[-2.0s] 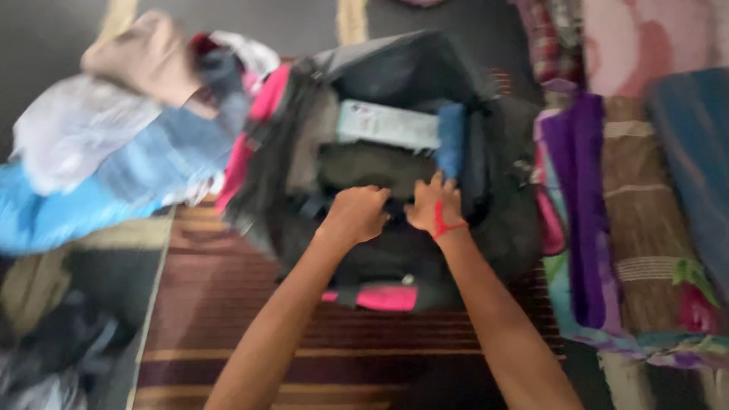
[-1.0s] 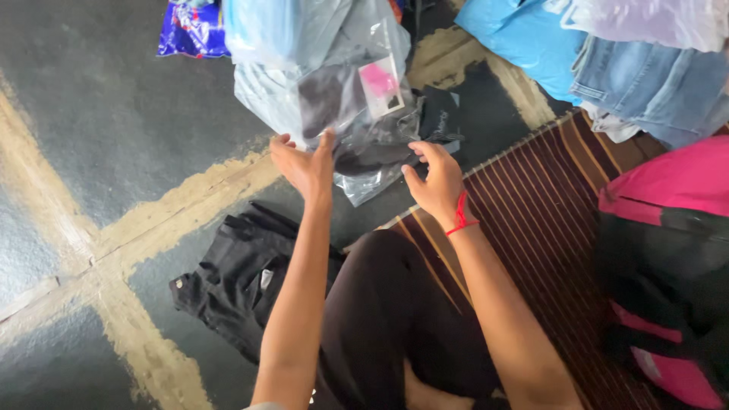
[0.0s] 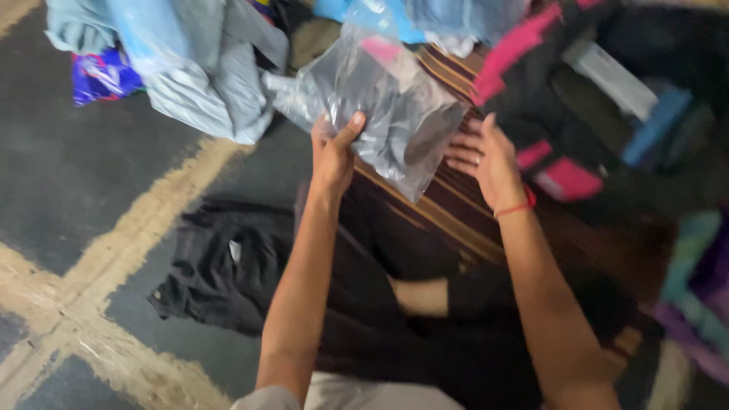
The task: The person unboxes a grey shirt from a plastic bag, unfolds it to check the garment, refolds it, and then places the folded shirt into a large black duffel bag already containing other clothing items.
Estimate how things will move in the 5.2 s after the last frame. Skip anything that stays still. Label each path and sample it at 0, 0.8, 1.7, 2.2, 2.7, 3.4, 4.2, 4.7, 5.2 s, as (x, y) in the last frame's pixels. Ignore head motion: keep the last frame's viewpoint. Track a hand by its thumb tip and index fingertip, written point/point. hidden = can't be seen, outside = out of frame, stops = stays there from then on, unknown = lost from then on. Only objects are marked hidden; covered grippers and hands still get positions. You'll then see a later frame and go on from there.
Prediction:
grey collared shirt: (385, 114) (467, 118) (404, 129) (403, 131) (437, 152) (434, 147) (444, 131) (443, 127) (429, 126)
clear plastic zip bag: (374, 112) (465, 123) (396, 138) (391, 140) (414, 148) (415, 148) (431, 136) (431, 130) (415, 126)
left hand: (362, 116)/(354, 95) (429, 184)/(437, 175) (388, 180)/(393, 173) (380, 169)/(388, 161) (356, 145)/(343, 139) (359, 140)/(351, 141) (372, 114)/(373, 99) (376, 125)/(378, 123) (342, 107)/(345, 106)
right hand: (491, 121)/(470, 126) (518, 166)/(496, 155) (428, 200)/(430, 196) (417, 146)/(433, 140) (483, 184)/(494, 184) (432, 171)/(431, 165) (385, 133)/(389, 135) (383, 125)/(384, 120) (395, 159)/(394, 159)

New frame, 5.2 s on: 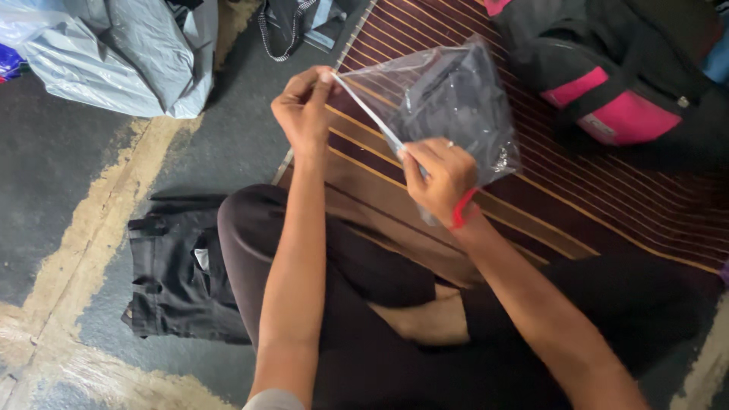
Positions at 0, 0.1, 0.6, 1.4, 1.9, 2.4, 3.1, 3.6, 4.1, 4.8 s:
grey collared shirt: (456, 112) (451, 116) (450, 127) (456, 114) (433, 121) (434, 124) (299, 70) (438, 126) (427, 143) (422, 136)
clear plastic zip bag: (435, 116) (432, 119) (432, 148) (424, 124) (417, 133) (422, 126) (468, 123) (460, 151) stops
left hand: (326, 72)/(329, 70) (319, 72)/(320, 68) (313, 97)/(299, 86) (343, 129)/(333, 118) (400, 137)/(374, 126) (409, 130)/(379, 102) (283, 104)/(247, 61) (420, 189)/(444, 171) (413, 163)/(399, 143) (396, 135)/(388, 114)
right hand: (406, 149)/(406, 151) (412, 169)/(413, 168) (419, 214)/(427, 206) (391, 143)/(394, 150) (451, 134)/(454, 128) (488, 121)/(485, 131) (519, 131)/(517, 138) (531, 123)/(532, 124) (467, 136)/(480, 132) (490, 137)/(489, 133)

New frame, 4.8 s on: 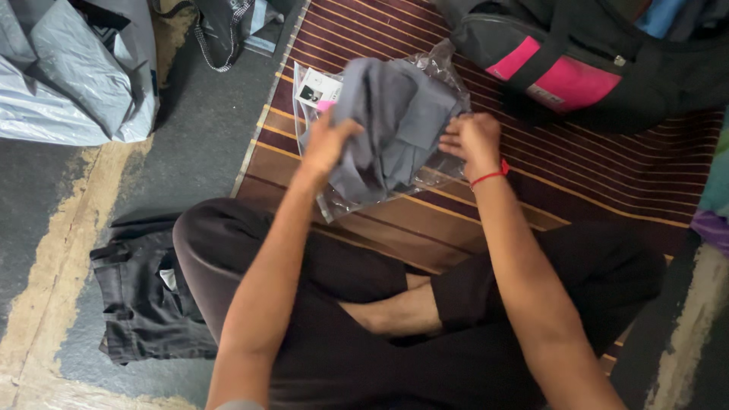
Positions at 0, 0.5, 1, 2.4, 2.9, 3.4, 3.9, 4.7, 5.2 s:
left hand: (358, 128)/(349, 107) (334, 122)/(335, 102) (359, 130)/(324, 99) (381, 134)/(342, 105) (370, 132)/(343, 107) (381, 135)/(338, 102) (304, 103)/(272, 91) (325, 117)/(316, 121) (354, 117)/(331, 84)
right hand: (456, 119)/(456, 115) (430, 116)/(441, 125) (461, 117)/(461, 104) (423, 116)/(415, 110) (398, 136)/(411, 123) (409, 138)/(415, 104) (480, 127)/(500, 109) (449, 115)/(464, 88) (428, 129)/(451, 92)

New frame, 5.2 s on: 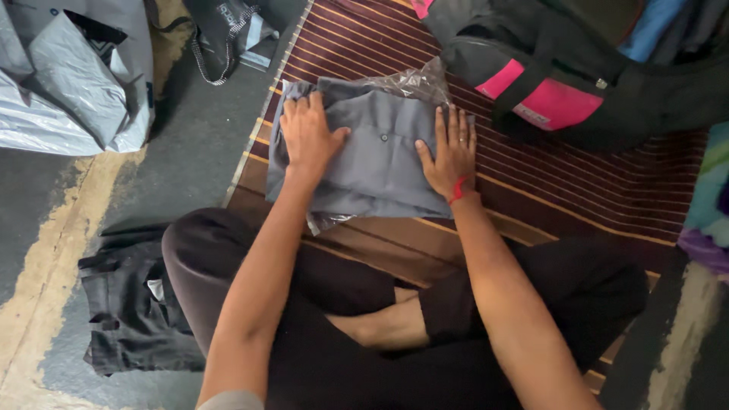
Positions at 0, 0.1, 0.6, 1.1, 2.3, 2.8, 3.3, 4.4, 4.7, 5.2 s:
left hand: (346, 130)/(323, 98) (337, 135)/(329, 117) (373, 170)/(357, 106) (323, 94)/(317, 84) (353, 89)/(319, 62) (348, 104)/(329, 87) (327, 114)/(314, 121) (383, 156)/(379, 118) (373, 148)/(349, 104) (300, 99)/(300, 82)
right hand: (419, 142)/(442, 107) (418, 143)/(444, 106) (419, 148)/(422, 124) (415, 145)/(413, 118) (388, 153)/(390, 120) (395, 146)/(399, 117) (438, 131)/(447, 108) (386, 158)/(394, 124) (396, 158)/(415, 121) (390, 157)/(405, 120)

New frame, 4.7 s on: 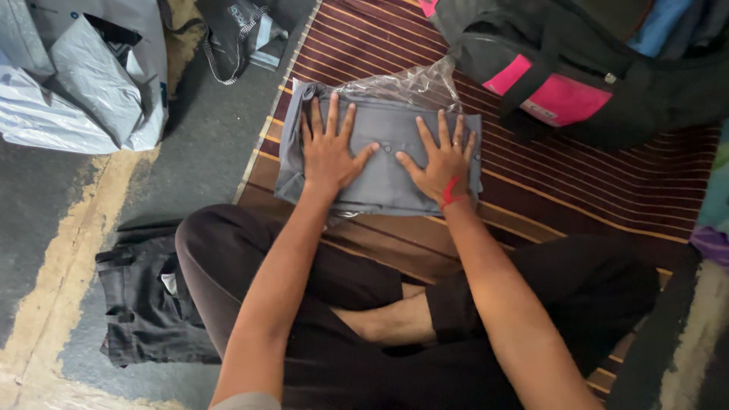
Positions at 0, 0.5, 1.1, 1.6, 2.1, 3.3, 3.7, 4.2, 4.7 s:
grey collared shirt: (378, 154) (382, 156) (382, 161) (383, 161) (392, 157) (384, 156) (385, 153) (382, 148) (349, 142)
left hand: (377, 147)/(352, 104) (305, 100)/(305, 83) (298, 105)/(290, 98) (320, 106)/(304, 109) (308, 88)/(304, 94) (375, 150)/(346, 102) (412, 189)/(401, 146) (413, 162)/(392, 128) (320, 120)/(302, 109)
right hand: (399, 158)/(418, 121) (394, 156)/(408, 120) (351, 142)/(353, 115) (352, 142)/(353, 115) (353, 144)/(353, 112) (423, 166)/(434, 126) (471, 159)/(484, 142) (456, 146)/(454, 120) (347, 167)/(362, 123)

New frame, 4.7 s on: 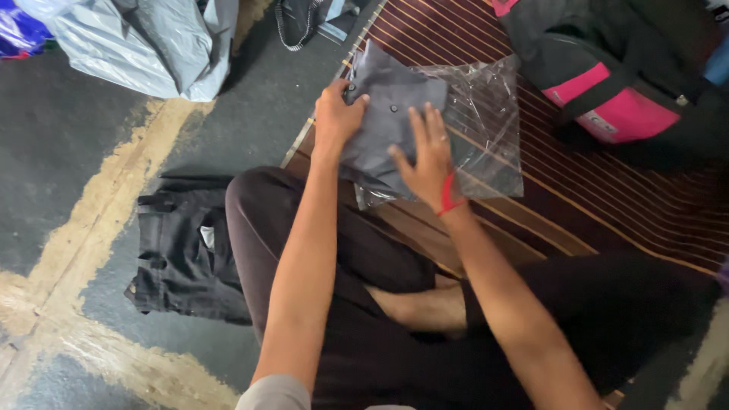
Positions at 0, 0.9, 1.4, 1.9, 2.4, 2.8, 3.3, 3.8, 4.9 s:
grey collared shirt: (393, 123) (454, 113) (439, 130) (435, 123) (435, 124) (437, 126) (435, 130) (431, 137) (425, 133)
left hand: (366, 98)/(347, 84) (416, 155)/(434, 119) (401, 132)/(388, 123) (393, 134)/(375, 118) (401, 146)/(411, 117) (417, 149)/(410, 130) (411, 121)/(412, 97) (419, 108)/(411, 72) (385, 116)/(364, 110)
right hand: (390, 148)/(413, 105) (573, 107)/(501, 88) (469, 145)/(477, 131) (468, 157)/(486, 142) (478, 158)/(466, 131) (460, 154)/(464, 135) (466, 143)/(466, 116) (450, 148)/(459, 106) (480, 129)/(486, 129)

